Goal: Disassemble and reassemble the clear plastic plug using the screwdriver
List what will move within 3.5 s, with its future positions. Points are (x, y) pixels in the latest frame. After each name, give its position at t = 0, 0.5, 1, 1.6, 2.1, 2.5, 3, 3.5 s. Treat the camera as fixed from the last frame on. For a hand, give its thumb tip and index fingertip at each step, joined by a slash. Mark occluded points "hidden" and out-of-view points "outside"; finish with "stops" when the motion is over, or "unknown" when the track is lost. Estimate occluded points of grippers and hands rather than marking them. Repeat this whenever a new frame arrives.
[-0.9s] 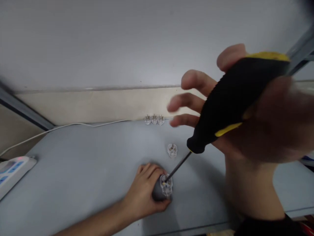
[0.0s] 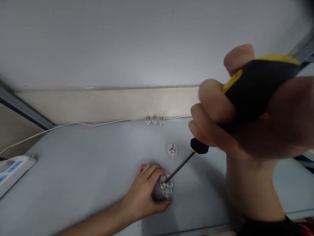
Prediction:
black and yellow screwdriver: (226, 118) hidden (226, 115) (226, 113) (221, 117) (218, 120) (230, 123) hidden

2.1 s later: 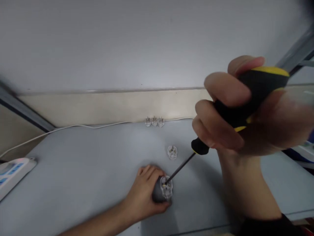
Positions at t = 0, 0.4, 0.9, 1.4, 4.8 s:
black and yellow screwdriver: (214, 118) (211, 121) (221, 123) (233, 132) (221, 116)
clear plastic plug shell: (166, 187) (166, 186) (167, 187) (167, 186) (170, 181)
left hand: (164, 203)/(166, 180) (162, 199)/(166, 179) (162, 199)/(167, 180) (162, 201)/(167, 181) (170, 198)/(172, 174)

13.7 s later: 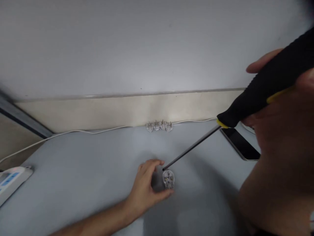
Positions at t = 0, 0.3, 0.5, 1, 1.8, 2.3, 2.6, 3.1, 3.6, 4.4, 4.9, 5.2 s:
black and yellow screwdriver: hidden hidden hidden (228, 134) (211, 179) stops
clear plastic plug shell: (169, 180) (169, 180) (169, 180) (169, 180) (169, 180) (160, 180) (161, 183) (161, 182) (166, 171) (164, 203) stops
white plug base: hidden hidden hidden hidden hidden (155, 179) (157, 182) (155, 180) (151, 168) stops
small screw: hidden (163, 170) (163, 168) (157, 161) (150, 152) stops
left hand: (170, 189)/(165, 165) (163, 174)/(163, 172) (160, 168)/(161, 170) (149, 157)/(151, 158) (166, 199)/(164, 169) (155, 196)/(163, 173) (161, 195)/(161, 173) (162, 194)/(159, 171) (155, 183)/(150, 159) (160, 215)/(165, 192) (160, 216)/(165, 194) (161, 217)/(165, 197)

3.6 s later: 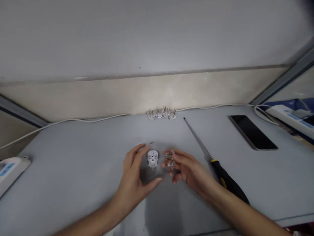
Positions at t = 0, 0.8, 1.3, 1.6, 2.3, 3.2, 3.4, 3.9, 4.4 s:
clear plastic plug shell: (170, 162) (168, 194) (168, 193) (168, 193) (168, 189) (168, 187) (168, 186) (164, 185) (169, 188)
brass plug pin: hidden (165, 190) (164, 190) (165, 191) (164, 187) (173, 155) (174, 150) stops
brass plug pin: hidden (172, 191) (170, 191) (172, 191) (170, 187) (172, 185) (171, 184) (167, 182) (170, 161)
left hand: (158, 175)/(153, 150) (164, 207)/(170, 185) (164, 208)/(170, 187) (165, 209)/(169, 190) (165, 203)/(171, 178) (164, 195)/(172, 173) (163, 194)/(171, 173) (163, 189)/(165, 169) (166, 200)/(170, 176)
right hand: (171, 154)/(163, 154) (176, 182)/(166, 186) (174, 179)/(166, 185) (174, 179)/(166, 188) (169, 170)/(166, 169) (182, 154)/(179, 154) (180, 153)/(179, 153) (167, 183)/(168, 181) (174, 162)/(172, 163)

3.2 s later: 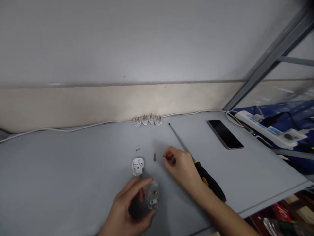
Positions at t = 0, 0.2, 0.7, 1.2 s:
brass plug pin: (155, 193) (155, 191) (151, 189) (153, 167)
left hand: (148, 204)/(156, 180) (147, 203)/(154, 180) (147, 199)/(148, 176) (150, 210)/(154, 183)
right hand: (166, 160)/(163, 160) (165, 158)/(163, 159) (151, 191)/(151, 189) (156, 169)/(155, 170)

